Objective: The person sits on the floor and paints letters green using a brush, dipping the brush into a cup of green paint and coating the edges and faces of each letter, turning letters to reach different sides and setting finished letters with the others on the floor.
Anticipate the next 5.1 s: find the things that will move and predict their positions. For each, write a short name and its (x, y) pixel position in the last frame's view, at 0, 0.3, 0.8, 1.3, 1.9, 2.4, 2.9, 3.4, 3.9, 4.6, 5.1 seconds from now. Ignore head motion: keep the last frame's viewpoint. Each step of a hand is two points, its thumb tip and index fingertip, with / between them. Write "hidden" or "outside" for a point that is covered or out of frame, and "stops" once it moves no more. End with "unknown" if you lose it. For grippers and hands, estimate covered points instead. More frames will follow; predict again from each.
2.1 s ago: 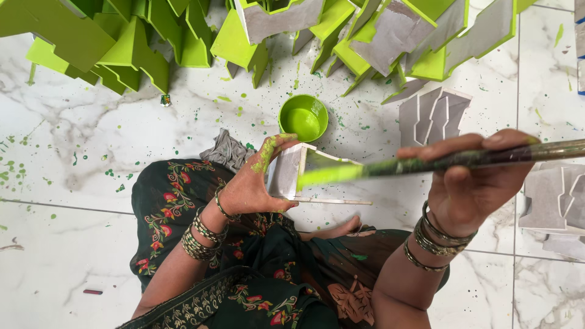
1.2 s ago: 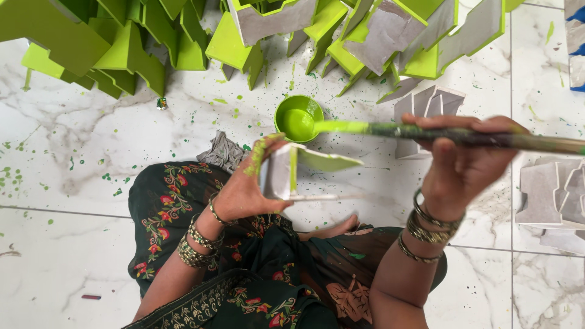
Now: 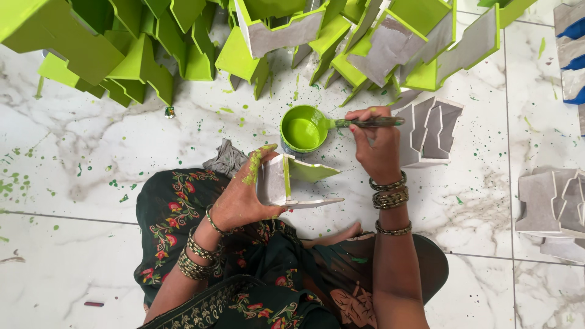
long paintbrush with green tip: (364, 122) (375, 119) (404, 133) (410, 139) (416, 136) (424, 141) (429, 145) (435, 147) (423, 169) (402, 163) (405, 167)
white letter-shaped piece, partly green: (294, 181) (292, 181) (297, 185) (298, 186) (301, 189) (301, 188) (298, 187) (292, 187) (294, 193) (285, 194) (287, 193)
left hand: (285, 209)/(272, 146) (281, 208)/(267, 146) (284, 209)/(276, 142) (287, 213)/(279, 144) (287, 217)/(280, 147) (288, 218)/(280, 146) (285, 215)/(275, 144) (280, 216)/(264, 145) (284, 221)/(266, 147) stops
right hand: (353, 125)/(364, 116) (366, 121)/(381, 110) (408, 132)/(431, 115) (402, 144)/(432, 128) (404, 138)/(434, 126) (407, 143)/(440, 130) (420, 143)/(452, 134) (439, 148)/(470, 136) (425, 174)/(446, 152) (395, 168)/(420, 149) (404, 171)/(429, 152)

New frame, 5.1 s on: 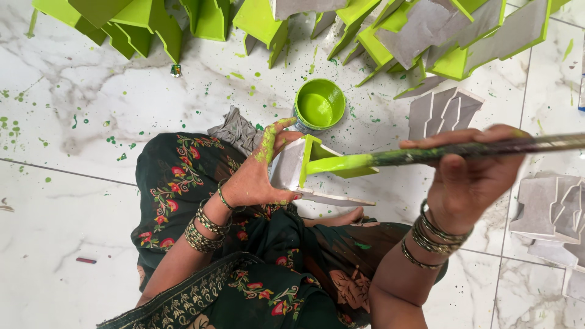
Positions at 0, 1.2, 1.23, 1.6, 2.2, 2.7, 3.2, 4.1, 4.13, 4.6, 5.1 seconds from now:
long paintbrush with green tip: (452, 153) (464, 168) (464, 163) (430, 101) (375, 104) (388, 106) (403, 108) (439, 103) (444, 104) (462, 128) (459, 129)
white letter-shaped piece, partly green: (309, 168) (311, 162) (309, 160) (278, 117) (263, 79) (292, 74) (286, 104) (306, 100) (307, 98) stops
left hand: (298, 198)/(291, 120) (298, 190)/(287, 111) (296, 189)/(284, 111) (253, 140)/(211, 79) (212, 105)/(222, 93) (240, 96)/(256, 85) (254, 104)/(264, 91) (306, 133)/(267, 87) (308, 133)/(270, 86) (312, 130)/(284, 78) (309, 134)/(284, 81)
right hand: (453, 156)/(481, 139) (485, 172)/(514, 157) (491, 166)/(521, 153) (424, 97)/(450, 95) (360, 103)/(377, 96) (377, 110)/(396, 97) (398, 108)/(422, 98) (475, 105)/(482, 94) (479, 107)/(488, 95) (474, 132)/(502, 120) (458, 134)/(490, 122)

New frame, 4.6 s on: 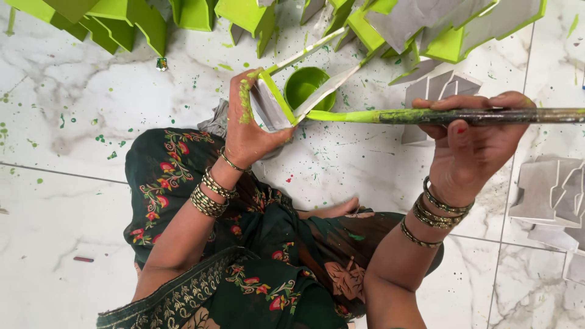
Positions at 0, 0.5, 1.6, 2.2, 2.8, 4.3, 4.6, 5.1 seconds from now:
long paintbrush with green tip: (448, 117) (444, 118) (462, 105) (462, 122) (457, 141) (367, 103) (389, 99) (399, 99)
white letter-shaped piece, partly green: (292, 88) (291, 89) (285, 95) (288, 95) (291, 94) (269, 78) stops
left hand: (295, 123)/(261, 69) (292, 127)/(260, 72) (288, 134)/(253, 78) (289, 134)/(253, 78) (291, 134)/(257, 77) (272, 118)/(227, 67) stops
right hand: (459, 121)/(490, 107) (442, 124)/(476, 109) (480, 109)/(487, 98) (432, 121)/(470, 114) (404, 140)/(444, 132) (345, 104)/(356, 104) (371, 101)/(387, 90) (383, 98)/(400, 90)

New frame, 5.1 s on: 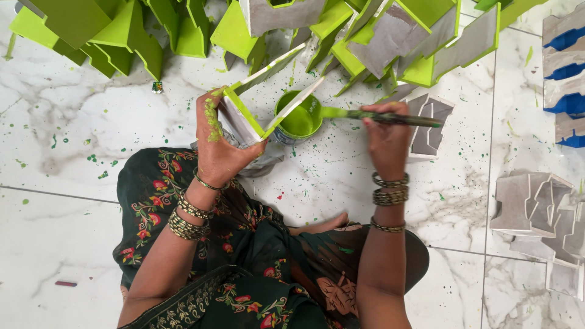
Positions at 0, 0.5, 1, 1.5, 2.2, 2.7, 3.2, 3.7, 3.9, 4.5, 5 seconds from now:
long paintbrush with green tip: (379, 117) (433, 132) (437, 132) (437, 143) (425, 143) (440, 151) (442, 147) (471, 139) (454, 138) (430, 138) (421, 141)
white letter-shaped piece, partly green: (261, 101) (278, 111) (281, 112) (282, 111) (283, 111) (282, 111) (283, 113) (291, 122) (301, 132) stops
left hand: (265, 136)/(227, 92) (276, 147)/(247, 98) (282, 148)/(251, 98) (282, 146)/(249, 95) (283, 146)/(251, 96) (283, 147)/(249, 97) (283, 148)/(253, 99) (288, 154)/(260, 104) (296, 162)/(275, 110) (300, 171)/(282, 115) (298, 169)/(278, 112)
right hand: (365, 116)/(379, 109) (421, 132)/(448, 123) (413, 126)/(441, 125) (403, 133)/(434, 133) (392, 136)/(422, 134) (404, 139)/(434, 141) (409, 139)/(438, 140) (452, 130)/(482, 130) (440, 131)/(471, 127) (421, 132)/(453, 127) (409, 133)/(439, 130)

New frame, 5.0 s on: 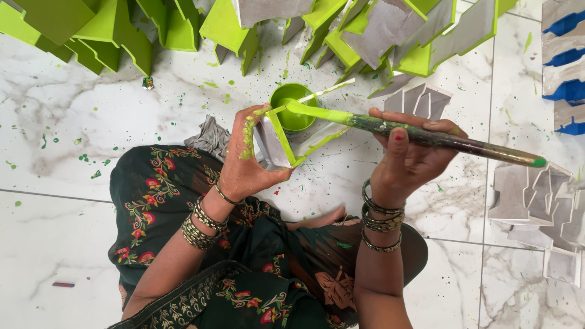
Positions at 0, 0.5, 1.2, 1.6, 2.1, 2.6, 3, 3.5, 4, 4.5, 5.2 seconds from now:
long paintbrush with green tip: (416, 134) (426, 142) (419, 158) (397, 162) (424, 153) (458, 133) (441, 117) (332, 107) (340, 108) (402, 107) (420, 108)
white letter-shaped piece, partly green: (295, 129) (297, 131) (293, 128) (290, 125) (290, 128) (291, 129) (285, 131) (240, 107) (239, 112) (247, 123) (259, 132)
left hand: (291, 166)/(268, 108) (292, 168)/(270, 109) (287, 164)/(265, 109) (284, 160)/(261, 105) (283, 163)/(263, 108) (284, 166)/(263, 111) (279, 168)/(257, 113) (243, 145)/(198, 94) (241, 151)/(199, 99) (253, 159)/(209, 108) (254, 168)/(222, 116)
right hand: (403, 127)/(434, 123) (409, 135)/(441, 131) (390, 141)/(426, 144) (359, 150)/(391, 146) (394, 136)/(425, 136) (438, 118)/(467, 123) (426, 107)/(453, 111) (316, 108)/(325, 99) (329, 111)/(334, 101) (384, 101)/(406, 98) (436, 103)/(448, 103)

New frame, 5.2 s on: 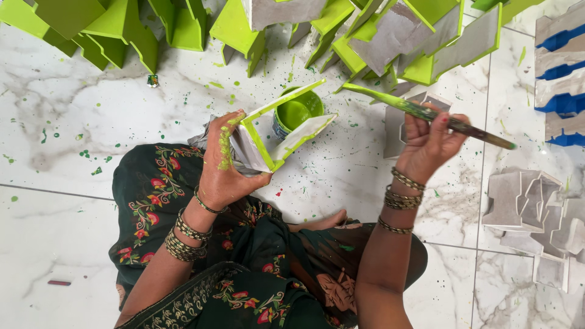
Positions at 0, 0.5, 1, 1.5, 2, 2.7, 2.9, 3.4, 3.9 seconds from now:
long paintbrush with green tip: (430, 115) (437, 129) (462, 136) (445, 142) (460, 148) (437, 157) (447, 154) (482, 145) (479, 148)
white letter-shaped piece, partly green: (276, 133) (292, 139) (298, 141) stops
left hand: (269, 169)/(242, 116) (281, 174)/(261, 120) (286, 177)/(268, 122) (288, 174)/(270, 121) (290, 174)/(273, 120) (290, 175)/(273, 122) (288, 174)/(272, 122) stops
right hand: (446, 111)/(457, 112) (434, 126)/(459, 119) (448, 125)/(474, 127) (430, 136)/(457, 135) (445, 144)/(470, 145) (408, 147)/(435, 148) (422, 145)/(451, 144) (469, 134)/(492, 137) (455, 140)/(478, 142)

